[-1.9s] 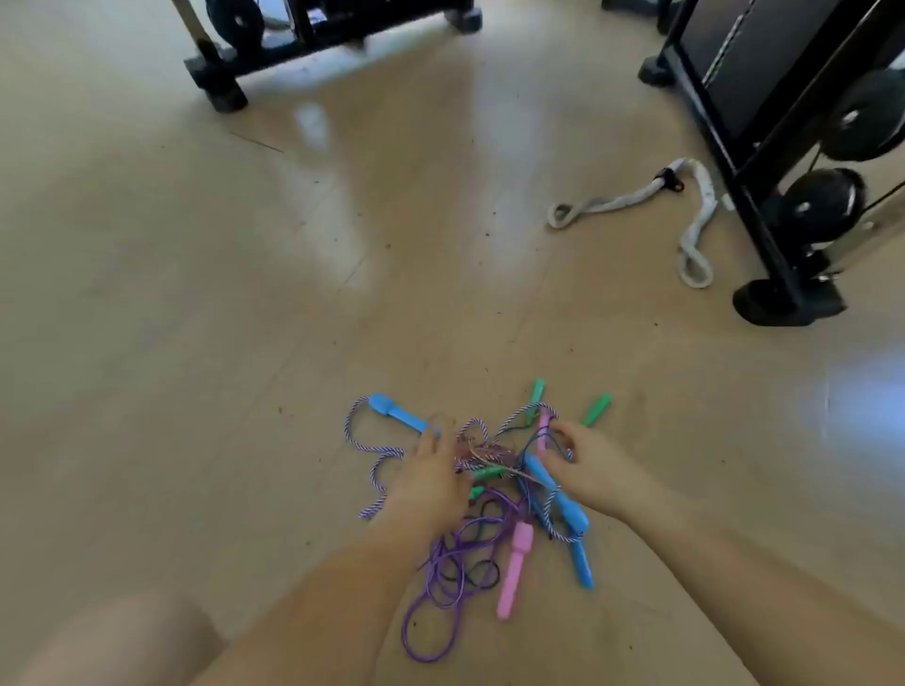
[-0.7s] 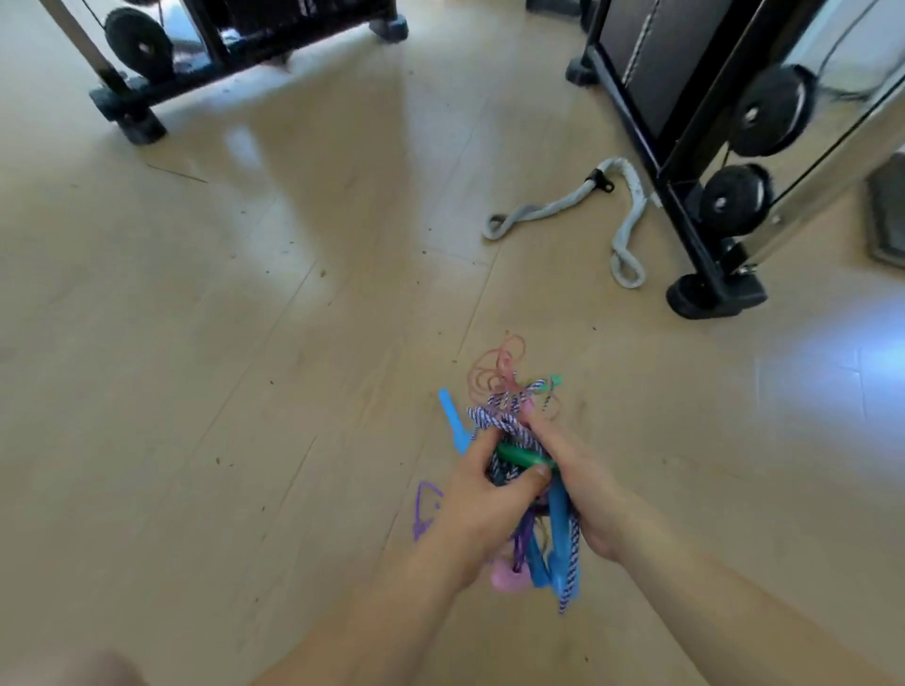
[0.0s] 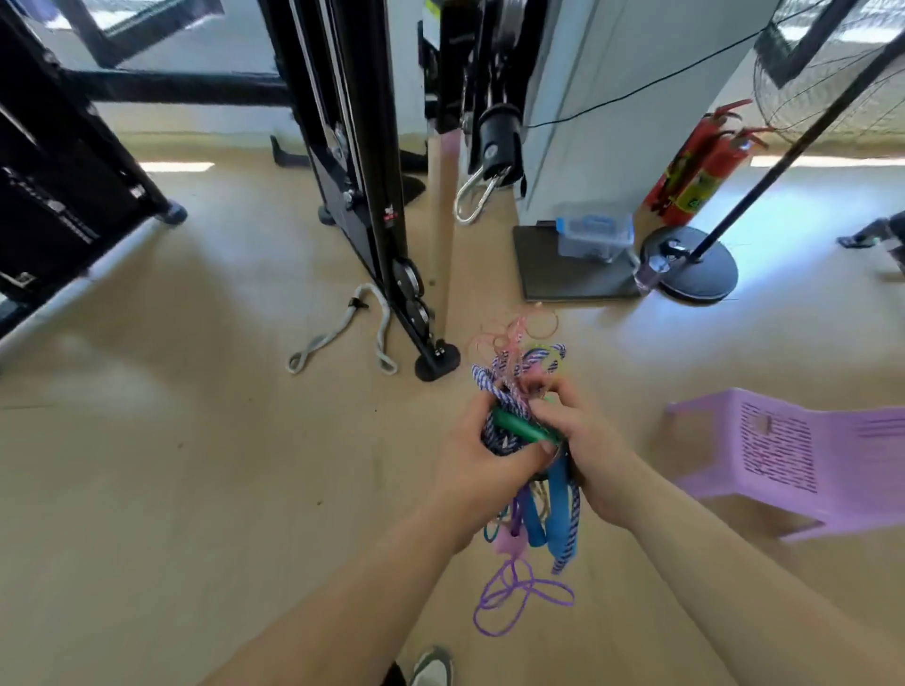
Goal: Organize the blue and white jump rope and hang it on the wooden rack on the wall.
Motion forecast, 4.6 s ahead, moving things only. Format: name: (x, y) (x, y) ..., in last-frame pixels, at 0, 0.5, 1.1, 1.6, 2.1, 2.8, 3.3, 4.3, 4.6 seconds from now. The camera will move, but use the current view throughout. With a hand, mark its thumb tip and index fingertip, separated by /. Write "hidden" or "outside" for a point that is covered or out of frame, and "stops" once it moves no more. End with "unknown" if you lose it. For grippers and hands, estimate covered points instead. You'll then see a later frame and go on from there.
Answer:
blue and white jump rope: (512, 403) (737, 269) (726, 175) (643, 169) (563, 278) (535, 343) (528, 346) (580, 251) (592, 283)
bunch of colorful jump ropes: (523, 446) (689, 332) (686, 252) (622, 224) (557, 298) (543, 349) stops
left hand: (546, 448)/(538, 398) (776, 311)/(753, 270) (769, 190)/(731, 169) (674, 173)/(647, 166) (581, 275)/(566, 273) (541, 356)/(541, 357) (541, 354)/(531, 343) (585, 287)/(587, 298) (599, 294)/(588, 285)
right hand: (530, 408)/(514, 389) (747, 277)/(739, 262) (732, 181)/(726, 171) (646, 171)/(638, 167) (567, 275)/(563, 274) (544, 331)/(540, 332) (531, 348)/(530, 352) (586, 247)/(590, 260) (599, 272)/(602, 281)

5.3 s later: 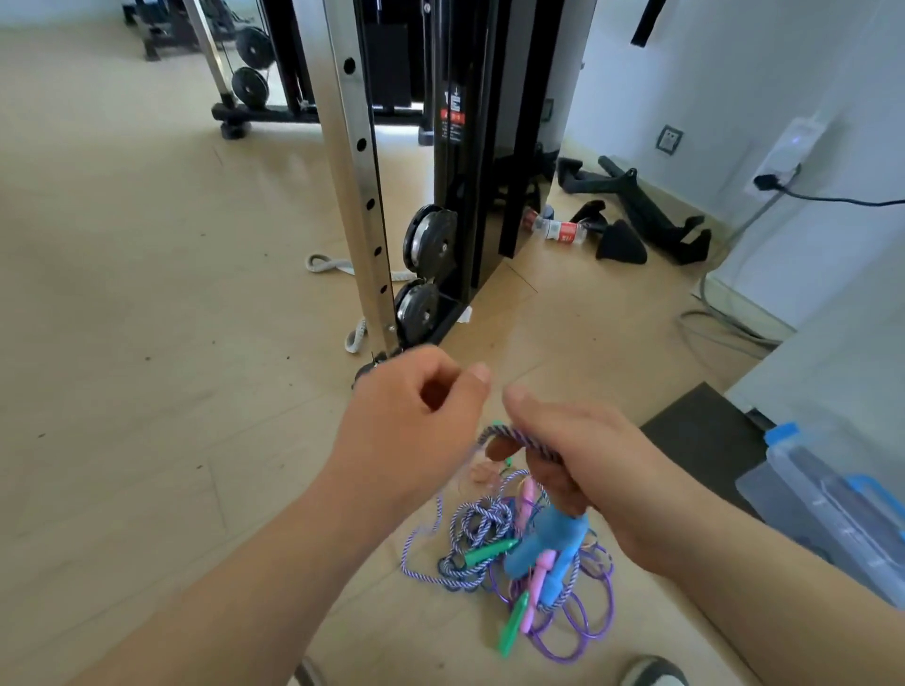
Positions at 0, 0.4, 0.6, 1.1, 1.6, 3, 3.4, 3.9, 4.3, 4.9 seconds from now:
blue and white jump rope: (516, 446) (567, 399) (569, 407) (532, 415) (518, 415) (502, 442) (456, 407) (484, 430) (558, 401) (528, 419)
left hand: (475, 374)/(473, 401) (454, 533)/(439, 535) (478, 471)/(446, 497) (501, 462)/(467, 463) (473, 337)/(482, 334) (460, 353)/(473, 354) (344, 290)/(360, 300) (423, 312)/(435, 336) (537, 517)/(557, 481) (471, 342)/(494, 371)
right hand: (505, 393)/(494, 462) (659, 357)/(647, 379) (652, 361)/(630, 380) (554, 384)/(556, 416) (588, 390)/(574, 416) (514, 450)/(509, 466) (588, 476)/(598, 498) (492, 458)/(484, 467) (571, 339)/(548, 365) (527, 419)/(513, 457)

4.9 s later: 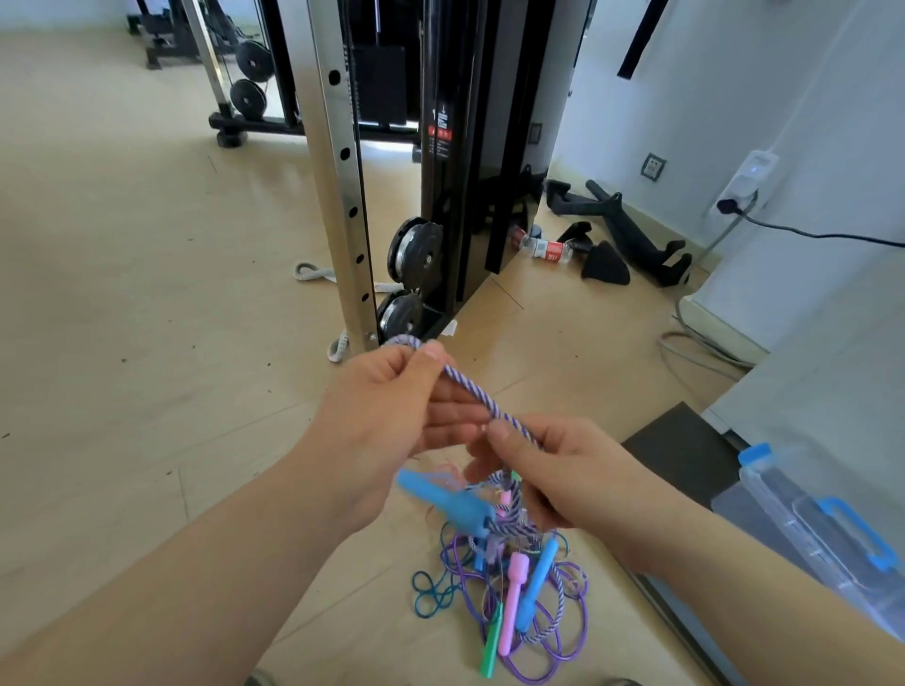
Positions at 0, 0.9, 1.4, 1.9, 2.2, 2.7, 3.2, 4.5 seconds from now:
blue and white jump rope: (492, 424) (528, 439) (527, 426) (452, 453) (491, 422) (475, 410) (501, 411) (529, 406)
left hand: (438, 346)/(460, 376) (436, 539)/(410, 538) (510, 511)/(491, 523) (416, 331)/(433, 349) (489, 496)/(504, 480) (428, 327)/(441, 337) (472, 485)/(490, 474) (510, 453)/(523, 442)
right hand: (492, 425)/(477, 462) (544, 373)/(558, 392) (547, 361)/(544, 373) (462, 488)/(457, 496) (496, 395)/(476, 407) (481, 444)/(473, 415) (524, 356)/(500, 376) (559, 349)/(521, 362)

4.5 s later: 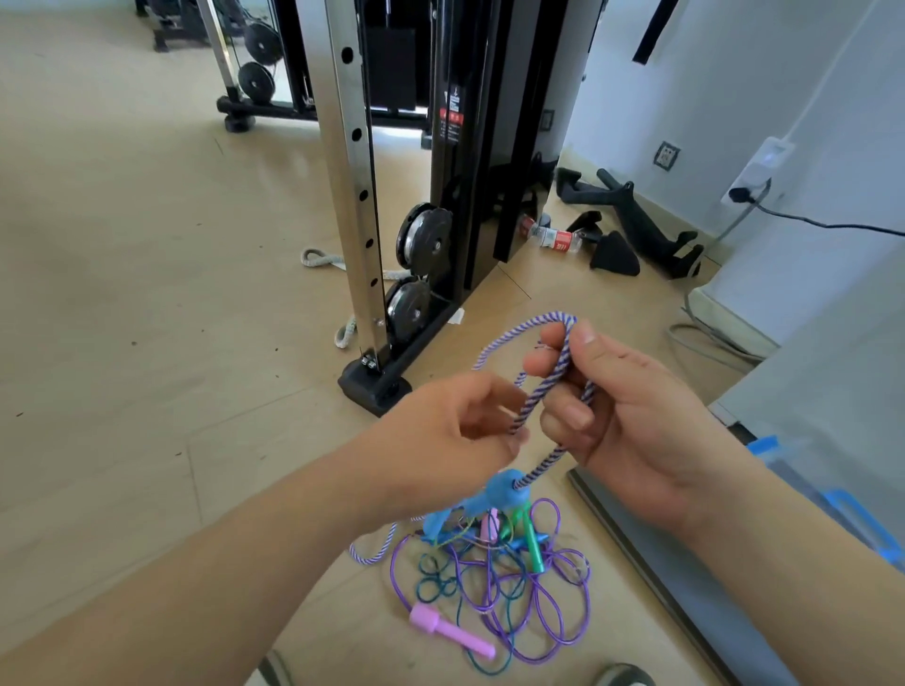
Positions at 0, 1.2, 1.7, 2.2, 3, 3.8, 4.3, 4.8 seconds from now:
blue and white jump rope: (540, 389) (555, 407) (529, 407) (542, 427) (532, 412) (512, 438) (547, 418) (563, 395)
left hand: (520, 435)/(533, 425) (474, 434)/(464, 470) (489, 356)/(489, 385) (516, 473)/(472, 500) (502, 453)/(472, 490) (465, 364)/(460, 403) (470, 382)/(474, 434) (574, 524)/(527, 540)
right hand: (573, 332)/(534, 344) (552, 351)/(528, 368) (528, 393)/(513, 416) (547, 358)/(523, 379) (537, 359)/(512, 370) (476, 421)/(508, 447) (534, 362)/(516, 399) (549, 372)/(555, 392)

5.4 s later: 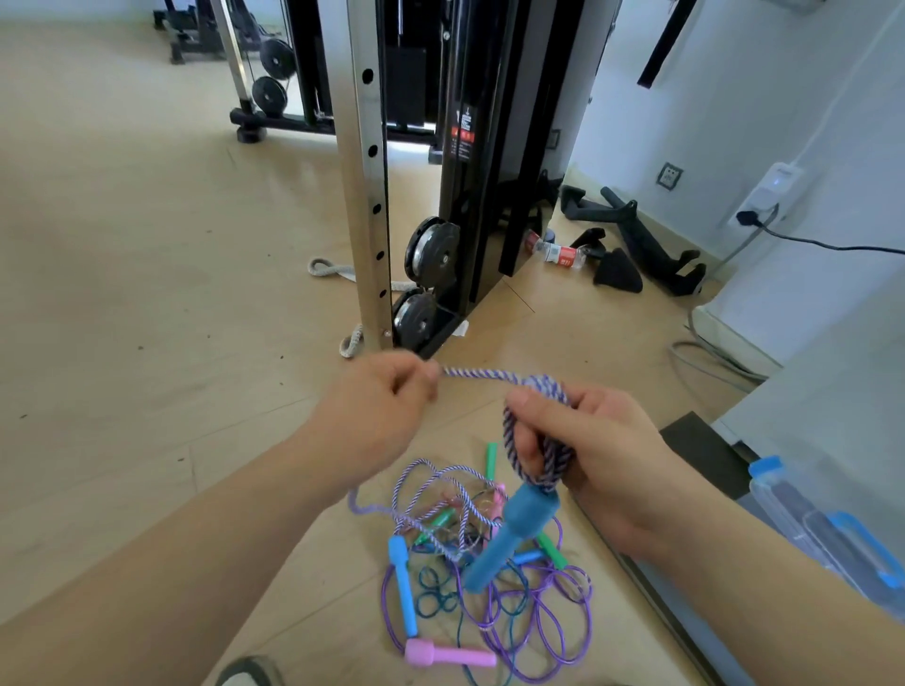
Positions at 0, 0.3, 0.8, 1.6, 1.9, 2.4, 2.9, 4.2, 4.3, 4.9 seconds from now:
blue and white jump rope: (537, 431) (543, 416) (529, 438) (538, 440) (521, 439) (528, 482) (505, 452) (517, 437) (516, 432) (554, 430)
left hand: (431, 367)/(431, 402) (540, 507)/(502, 537) (494, 378)/(477, 399) (510, 389)/(508, 415) (492, 397)/(530, 398) (492, 475)/(540, 404) (467, 439)/(505, 411) (460, 395)/(481, 398) (461, 389)/(482, 391) (499, 456)/(494, 473)
right hand: (507, 401)/(520, 434) (520, 393)/(520, 405) (521, 406)/(516, 429) (532, 432)/(514, 425) (516, 425)/(505, 423) (506, 446)/(482, 458) (497, 464)/(499, 429) (509, 440)/(504, 434) (512, 431)/(506, 429) (538, 420)/(540, 436)

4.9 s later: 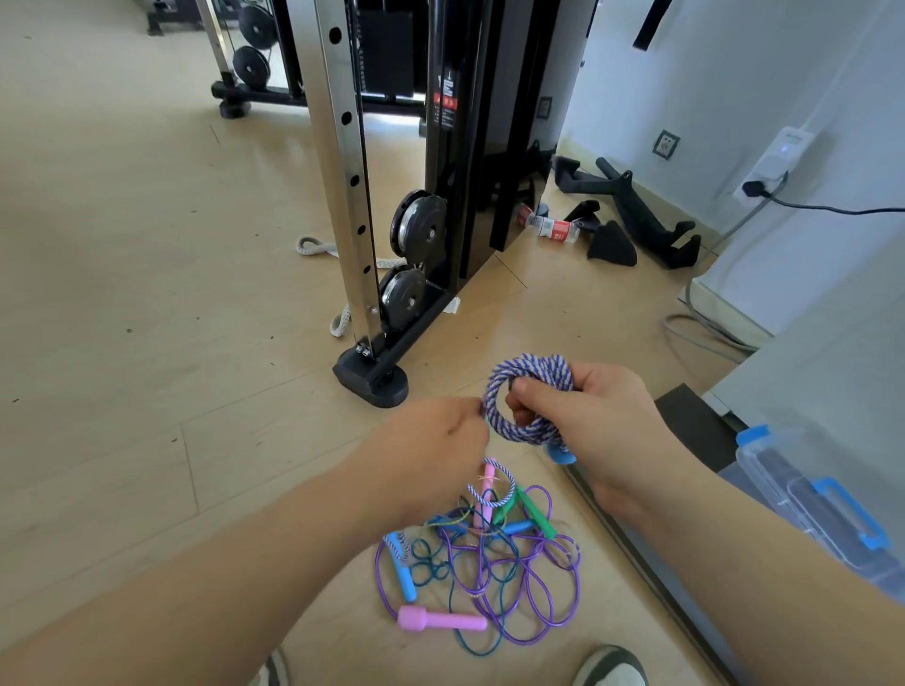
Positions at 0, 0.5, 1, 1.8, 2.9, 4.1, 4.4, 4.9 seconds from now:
blue and white jump rope: (529, 399) (505, 417) (503, 453) (528, 405) (498, 418) (506, 388) (537, 389) (496, 425)
left hand: (474, 426)/(470, 443) (454, 411)/(482, 425) (459, 440)/(479, 424) (510, 406)/(501, 426) (452, 335)/(458, 368) (462, 394)/(468, 436) (516, 483)/(502, 503) (459, 351)/(449, 398)
right hand: (514, 390)/(515, 405) (491, 429)/(470, 415) (472, 429)/(466, 471) (524, 372)/(520, 427) (490, 397)/(478, 432) (547, 339)/(465, 363) (549, 349)/(509, 372) (472, 426)/(450, 427)

